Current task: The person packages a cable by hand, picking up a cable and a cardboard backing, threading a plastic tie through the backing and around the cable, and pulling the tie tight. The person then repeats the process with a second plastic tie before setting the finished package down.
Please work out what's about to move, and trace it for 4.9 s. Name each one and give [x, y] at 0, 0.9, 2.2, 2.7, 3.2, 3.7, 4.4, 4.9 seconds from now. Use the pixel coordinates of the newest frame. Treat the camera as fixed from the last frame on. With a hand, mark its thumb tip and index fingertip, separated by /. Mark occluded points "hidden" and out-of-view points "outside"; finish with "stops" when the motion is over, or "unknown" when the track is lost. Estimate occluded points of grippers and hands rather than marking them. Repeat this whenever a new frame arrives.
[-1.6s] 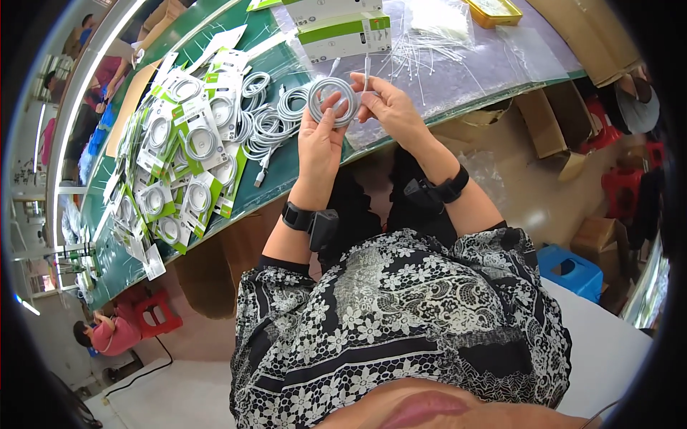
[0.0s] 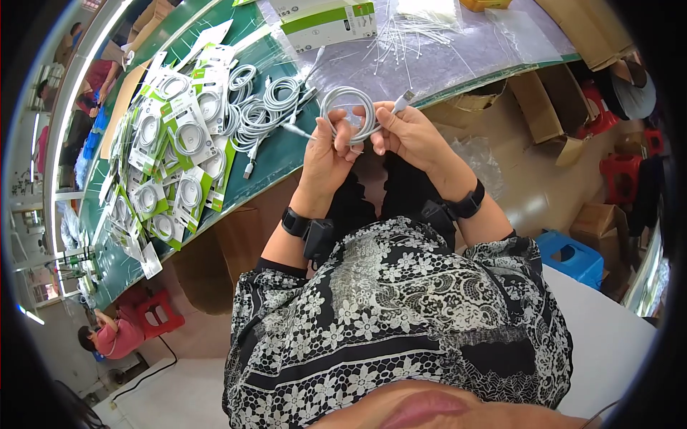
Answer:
coiled white USB cable: [348, 115] [363, 126] [425, 62] [387, 42] [364, 76] [359, 83] [369, 93] [370, 98]
green and white backing card: [328, 26] [328, 26] [328, 14] [372, 44] [372, 74] [370, 81] [375, 98] [377, 105]
left hand: [317, 118]/[344, 113] [360, 115]/[363, 124] [303, 17]/[293, 6] [340, 51]/[345, 39] [358, 85]/[355, 78] [350, 91]/[347, 84] [363, 112]/[370, 95] [371, 109]/[375, 97]
right hand: [380, 108]/[359, 109] [382, 113]/[373, 110] [439, 76]/[430, 72] [405, 56]/[395, 57] [389, 92]/[386, 86] [404, 115]/[399, 97] [400, 111]/[390, 102] [398, 117]/[390, 109]

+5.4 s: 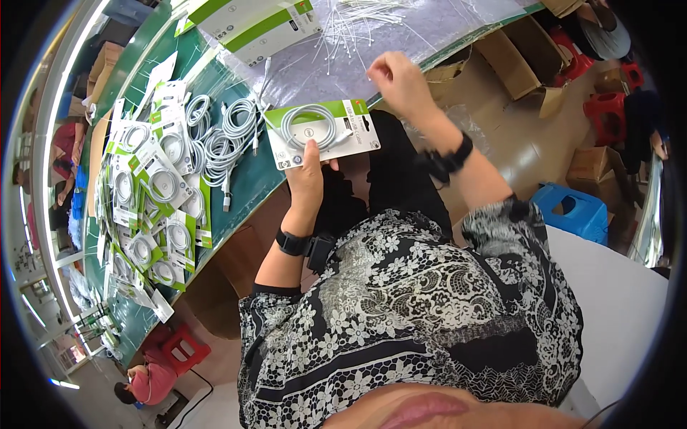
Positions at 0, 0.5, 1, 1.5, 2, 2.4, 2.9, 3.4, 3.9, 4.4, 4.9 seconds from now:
coiled white USB cable: [309, 129] [300, 99] [302, 85] [302, 83] [301, 81] [301, 80] [322, 89] [335, 91] [355, 99] [434, 217] [452, 241]
green and white backing card: [322, 133] [323, 102] [325, 79] [284, 72] [283, 74] [327, 79] [357, 90] [354, 95] [348, 97] [388, 123] [399, 132]
white plastic tie: hidden [391, 81] [355, 119] [337, 111] [323, 116] [319, 116] [334, 140] [349, 148] [371, 132] [363, 133] [355, 136]
left hand: [314, 139]/[319, 131] [297, 109]/[300, 101] [286, 102]/[294, 95] [275, 97]/[293, 85] [273, 99]/[294, 85] [296, 95]/[317, 82] [318, 109]/[337, 100] [334, 114]/[340, 102] [349, 125]/[348, 109] [372, 151]/[374, 131] [364, 151]/[389, 143]
right hand: [362, 86]/[368, 78] [398, 73]/[403, 70] [378, 126]/[379, 120] [369, 119]/[369, 116] [360, 122]/[359, 118] [349, 120]/[350, 115] [368, 117]/[367, 106] [373, 132]/[369, 127] [374, 124]/[374, 123] [376, 136]/[373, 119] [373, 153]/[365, 130]

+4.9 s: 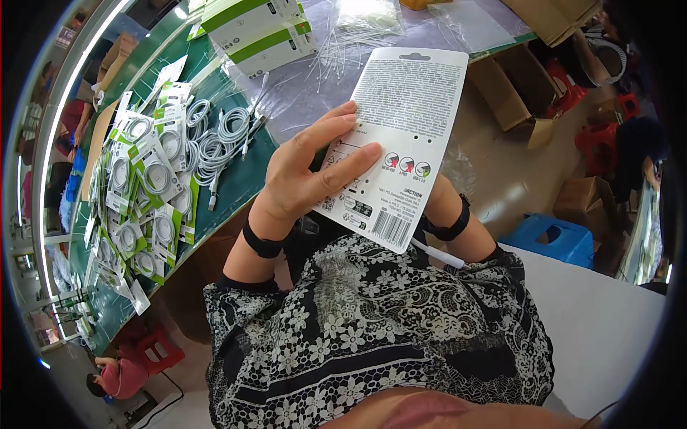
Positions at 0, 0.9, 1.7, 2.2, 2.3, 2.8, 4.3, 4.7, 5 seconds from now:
coiled white USB cable: [438, 254] [353, 110] [340, 105] [353, 113] [354, 114] [351, 112] [348, 113] stops
green and white backing card: [392, 145] [348, 102] [337, 100] [343, 107] [343, 107] [346, 106] [348, 107] [346, 108] [341, 111]
white plastic tie: [349, 145] [363, 137] [361, 135] [365, 138] [365, 138] [367, 139] [364, 143] stops
left hand: [357, 160]/[381, 150] [343, 133]/[337, 113] [331, 122]/[323, 105] [340, 131]/[333, 118] [341, 131]/[335, 117] [341, 132]/[333, 118] [337, 134]/[323, 112] [339, 135]/[323, 114] [340, 141]/[322, 122]
right hand: [365, 165]/[359, 143] [373, 137]/[377, 125] [377, 131]/[372, 120] [379, 131]/[374, 119] [378, 131]/[373, 120] [378, 136]/[375, 125] [374, 139]/[379, 134] [373, 140]/[379, 135] unknown

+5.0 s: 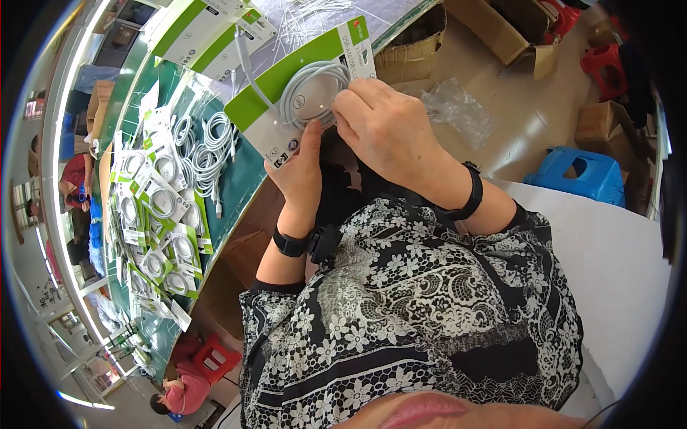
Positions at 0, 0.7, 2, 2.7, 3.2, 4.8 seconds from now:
coiled white USB cable: [315, 94] [310, 92] [314, 95] [292, 85] [293, 86] [293, 93]
green and white backing card: [304, 90] [303, 91] [324, 91] [293, 87] [293, 87] [291, 96]
white plastic tie: [329, 117] [323, 111] [333, 116] [308, 102] [313, 106] [311, 112]
left hand: [311, 123]/[288, 108] [309, 117]/[297, 101] [302, 122]/[304, 103] [280, 114]/[284, 96] [287, 116]/[286, 95] [303, 115]/[292, 101]

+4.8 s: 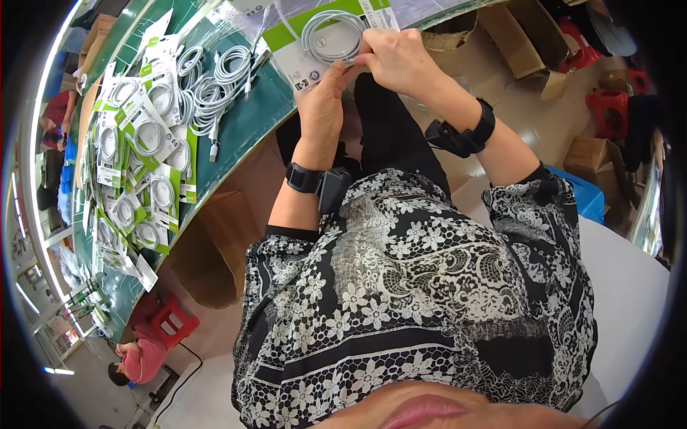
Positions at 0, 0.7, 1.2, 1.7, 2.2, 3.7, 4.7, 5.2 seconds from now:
coiled white USB cable: [334, 38] [347, 34] [342, 44] [346, 50] [344, 45] [342, 56] [350, 58] [380, 104]
green and white backing card: [331, 40] [342, 38] [346, 47] [346, 53] [348, 47] [348, 58] [346, 59] [375, 100]
white plastic tie: [348, 61] [355, 60] hidden hidden hidden hidden [365, 78] hidden
left hand: [339, 62]/[330, 45] [345, 61]/[343, 49] [341, 70]/[345, 62] [344, 78]/[343, 60] [345, 79]/[345, 55] [342, 85]/[343, 70] [338, 94]/[344, 71] [345, 97]/[353, 81]
right hand: [364, 54]/[372, 54] [363, 64]/[377, 55] [372, 62]/[369, 56] [366, 67]/[371, 65] [366, 67]/[369, 63] [361, 80]/[365, 78] [402, 37]/[390, 33] [371, 51]/[367, 40]

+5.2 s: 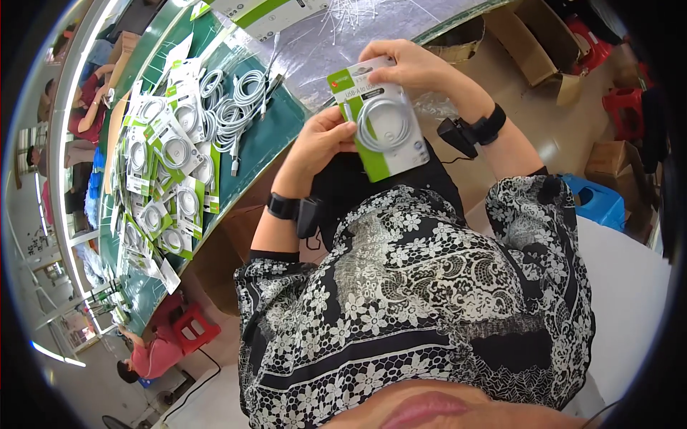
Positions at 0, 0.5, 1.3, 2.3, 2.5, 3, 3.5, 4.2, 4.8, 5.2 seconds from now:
coiled white USB cable: [383, 123] [349, 88] [349, 91] [348, 139] [322, 113] hidden hidden hidden [301, 74] [314, 71]
green and white backing card: [378, 119] [338, 86] [341, 102] [341, 143] [330, 110] [263, 64] [238, 75] [245, 75] [310, 71] [304, 82]
white plastic tie: hidden hidden hidden hidden outside [304, 90] [284, 105] [283, 107] [302, 116] [320, 111]
left hand: [350, 118]/[358, 102] [328, 106]/[330, 91] [345, 115]/[336, 97] [333, 164]/[325, 145] [313, 144]/[316, 126] [263, 107]/[277, 105] [261, 115]/[266, 110] [267, 114]/[269, 111] [289, 110]/[308, 93] [304, 112]/[301, 93]
right hand: [370, 73]/[367, 62] [359, 108]/[355, 100] [373, 103]/[351, 87] outside outside [342, 81]/[339, 79] [325, 96]/[323, 94] [318, 99]/[315, 97] [340, 96]/[339, 92] [344, 115]/[335, 112]

